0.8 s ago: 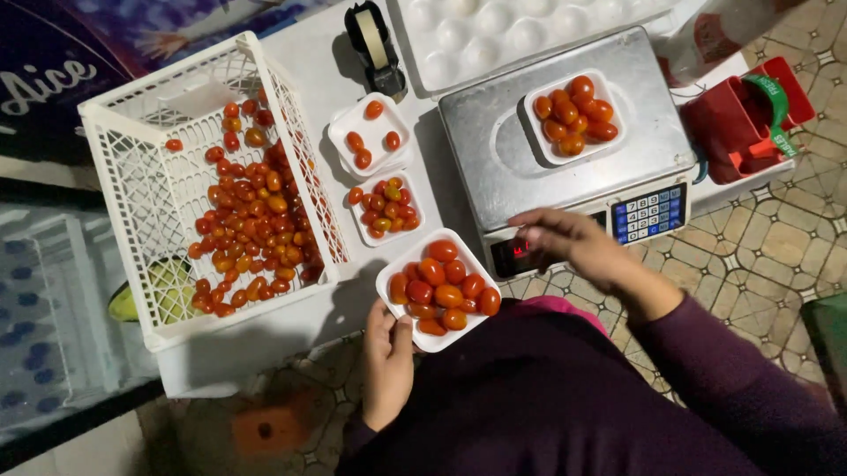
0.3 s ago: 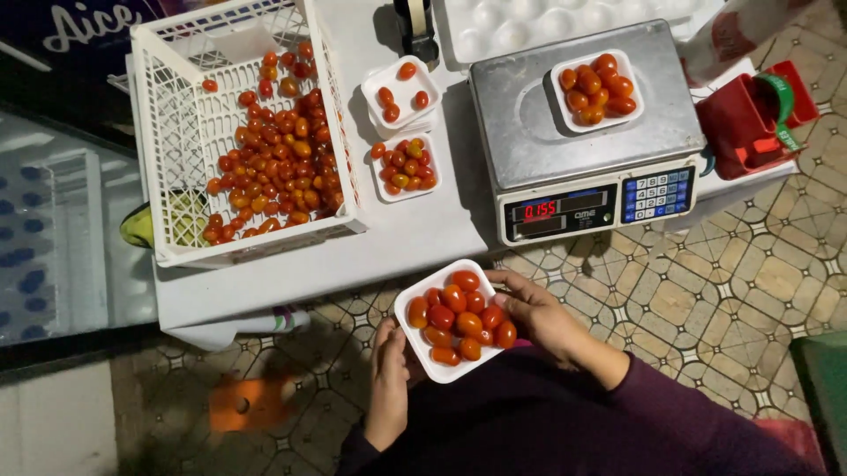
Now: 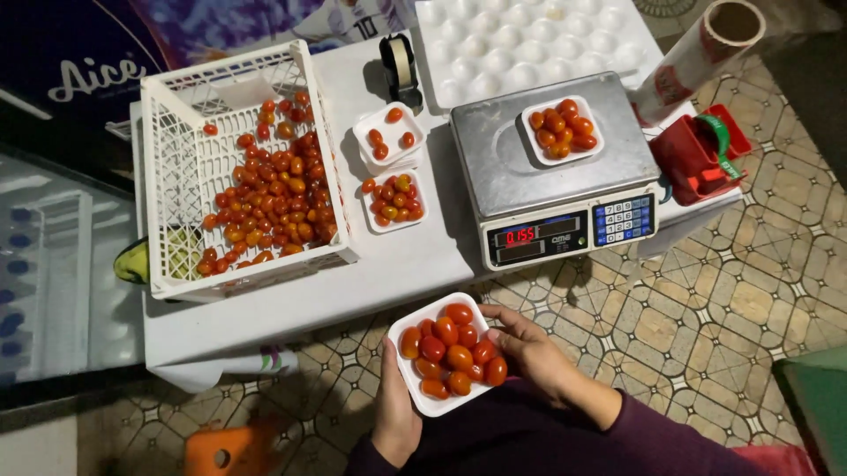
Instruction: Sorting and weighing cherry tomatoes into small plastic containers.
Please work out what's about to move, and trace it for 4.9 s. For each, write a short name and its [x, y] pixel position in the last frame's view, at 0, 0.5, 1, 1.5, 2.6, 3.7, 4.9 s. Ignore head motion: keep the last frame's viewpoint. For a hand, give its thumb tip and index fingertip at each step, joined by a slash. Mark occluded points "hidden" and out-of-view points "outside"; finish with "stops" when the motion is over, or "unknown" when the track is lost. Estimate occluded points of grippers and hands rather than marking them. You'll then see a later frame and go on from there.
white foam tray of red cherry tomatoes: [447, 353] [455, 348] [471, 281] [528, 217] [482, 210] [505, 190] [525, 200]
oval red cherry tomato: [496, 372] [503, 371] [519, 299] [578, 227] [581, 165] [561, 172] hidden
plump red cherry tomato: [458, 313] [468, 311] [481, 246] [534, 183] [478, 178] [508, 158] [533, 166]
left hand: [386, 338]/[419, 317] [397, 328]/[435, 311] [416, 265]/[445, 250] [472, 202]/[495, 197] [427, 202]/[447, 198] [450, 183]/[475, 178] [473, 184]/[515, 180]
right hand: [489, 331]/[473, 310] [502, 331]/[485, 311] [557, 272]/[546, 268] [614, 195]/[605, 185] [588, 168]/[580, 150] [568, 182]/[560, 161] [539, 208]/[527, 199]

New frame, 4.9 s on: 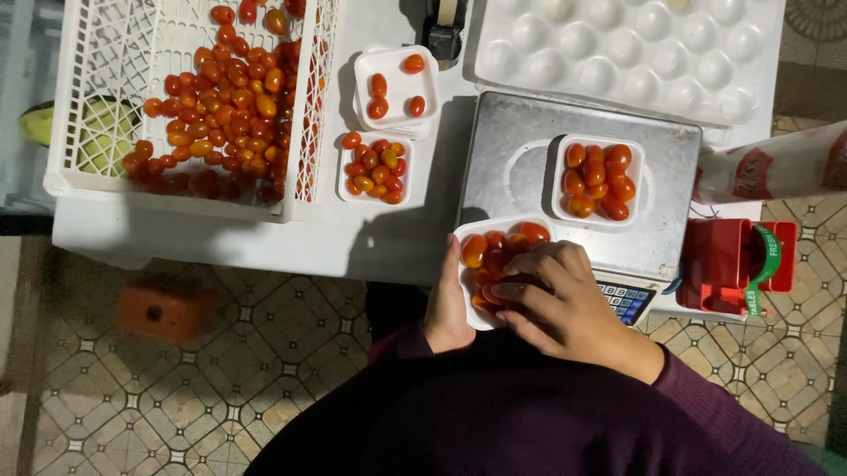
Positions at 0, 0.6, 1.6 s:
white foam tray of red cherry tomatoes: [503, 268] [512, 286] [519, 290]
plump red cherry tomato: [532, 234] hidden [624, 241]
left hand: [451, 229]/[507, 232] [478, 233]/[515, 243] [465, 245]/[516, 251]
right hand: [502, 313]/[497, 291] [554, 265]/[535, 241] [637, 261]/[605, 225]

